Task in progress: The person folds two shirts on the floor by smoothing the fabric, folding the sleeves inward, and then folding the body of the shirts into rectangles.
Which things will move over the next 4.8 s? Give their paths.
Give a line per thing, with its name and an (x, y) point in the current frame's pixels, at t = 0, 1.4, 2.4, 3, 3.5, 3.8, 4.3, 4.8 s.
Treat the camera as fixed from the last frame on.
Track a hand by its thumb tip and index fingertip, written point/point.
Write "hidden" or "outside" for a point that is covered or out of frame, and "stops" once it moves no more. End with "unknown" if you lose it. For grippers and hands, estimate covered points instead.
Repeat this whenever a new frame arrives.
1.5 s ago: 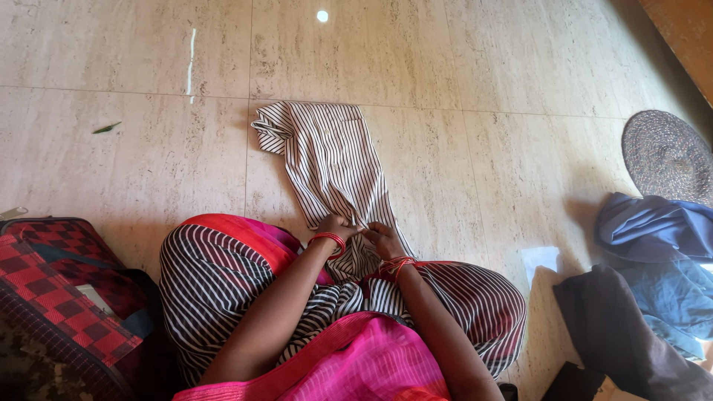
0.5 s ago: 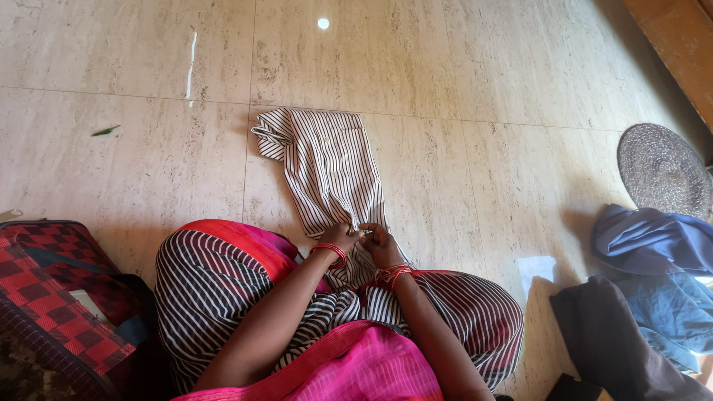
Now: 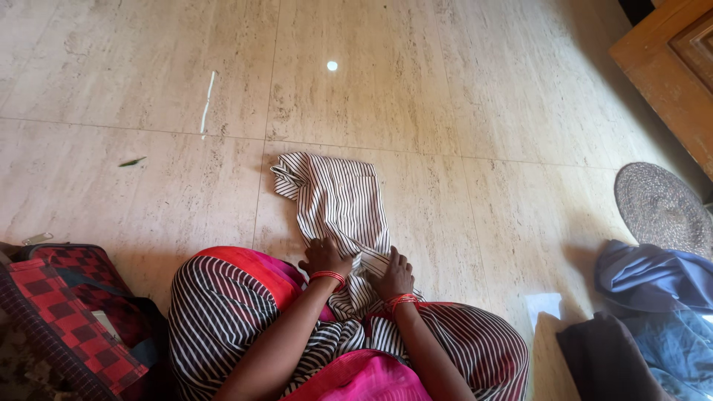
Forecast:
white striped short-sleeved shirt: (343, 217) (439, 174) (374, 206) (369, 203) (366, 199) (367, 200) (366, 205) (367, 210)
left hand: (347, 261)/(327, 247) (378, 209)/(372, 209) (368, 257)/(369, 243) (382, 275)/(389, 247) (357, 255)/(353, 218) (359, 261)/(352, 223) (360, 267)/(355, 246) (363, 293)/(356, 268)
right hand: (371, 272)/(395, 246) (487, 236)/(484, 224) (376, 261)/(377, 246) (396, 249)/(397, 240) (392, 250)/(408, 223) (368, 258)/(370, 234) (358, 275)/(361, 264) (364, 268)/(367, 262)

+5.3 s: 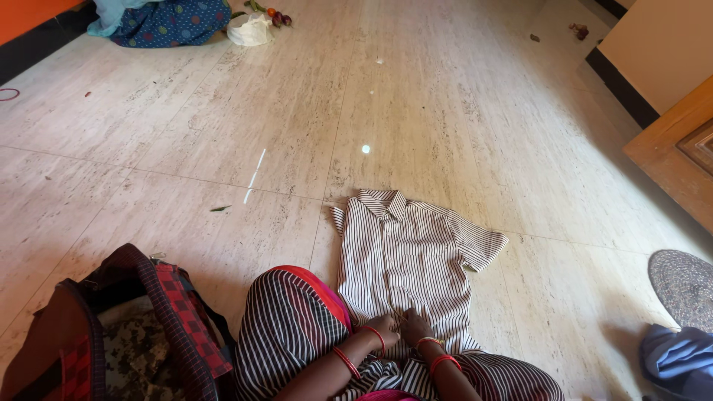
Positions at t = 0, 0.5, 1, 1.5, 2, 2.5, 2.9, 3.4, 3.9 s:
white striped short-sleeved shirt: (405, 271) (410, 269) (399, 265) stops
left hand: (397, 337)/(389, 324) (400, 312)/(395, 314) (387, 305)/(381, 314) (385, 306)/(374, 313) (380, 300)/(374, 311) (385, 298)/(375, 314) (386, 303)/(377, 316) (386, 308)/(380, 312) (386, 311)/(379, 317)
right hand: (399, 316)/(404, 314) (408, 308)/(412, 311) (502, 273)/(484, 276) (488, 250)/(470, 259) (401, 285)/(397, 287) (382, 317)/(388, 313) (389, 310)/(388, 311) (390, 310)/(389, 319) (389, 312)/(391, 316)

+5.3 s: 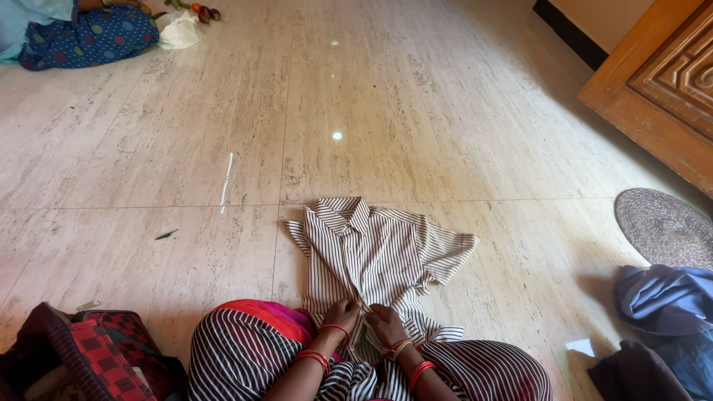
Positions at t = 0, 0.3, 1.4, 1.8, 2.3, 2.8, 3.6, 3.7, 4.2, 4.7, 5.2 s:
left hand: (361, 301)/(352, 312) (360, 306)/(354, 315) (363, 309)/(353, 320) (364, 313)/(353, 316) (360, 324)/(352, 328) (364, 339)/(356, 337) (366, 307)/(356, 314) (364, 305)/(355, 313) (365, 307)/(355, 311) (368, 310)/(352, 310) (360, 335)/(357, 329)
right hand: (368, 314)/(369, 316) (362, 318)/(366, 318) (364, 313)/(363, 310) (364, 313)/(367, 308) (403, 300)/(400, 286) (365, 308)/(367, 306) (368, 306)/(370, 307) (370, 306)/(371, 310) (365, 313)/(363, 305) (371, 311)/(369, 302) (361, 304)/(359, 294)

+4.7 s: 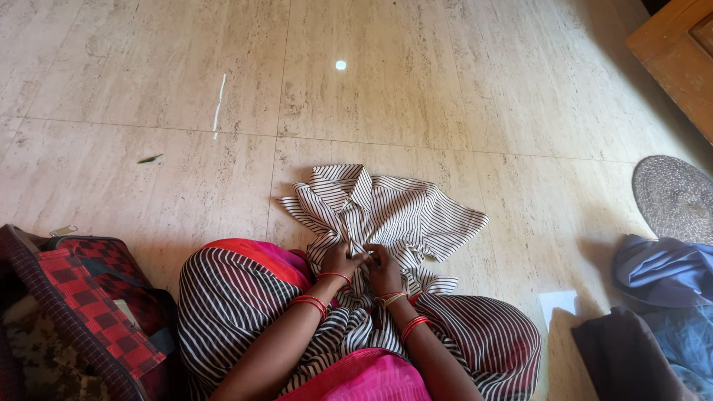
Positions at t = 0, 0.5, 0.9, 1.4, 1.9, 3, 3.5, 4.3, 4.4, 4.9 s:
left hand: (365, 257)/(349, 255) (354, 279)/(351, 273) (366, 262)/(355, 259) (362, 244)/(356, 253) (364, 250)/(359, 251) (363, 249)/(352, 257) (360, 243)/(349, 254) (357, 234)/(357, 248) (357, 236)/(358, 248) (363, 240)/(356, 252)
right hand: (369, 259)/(368, 249) (360, 251)/(359, 241) (369, 249)/(370, 246) (371, 249)/(371, 255) (371, 249)/(373, 249) (394, 217)/(396, 204) (414, 210)/(438, 186) (359, 249)/(362, 240) (360, 249)/(363, 243) (366, 250)/(365, 247)

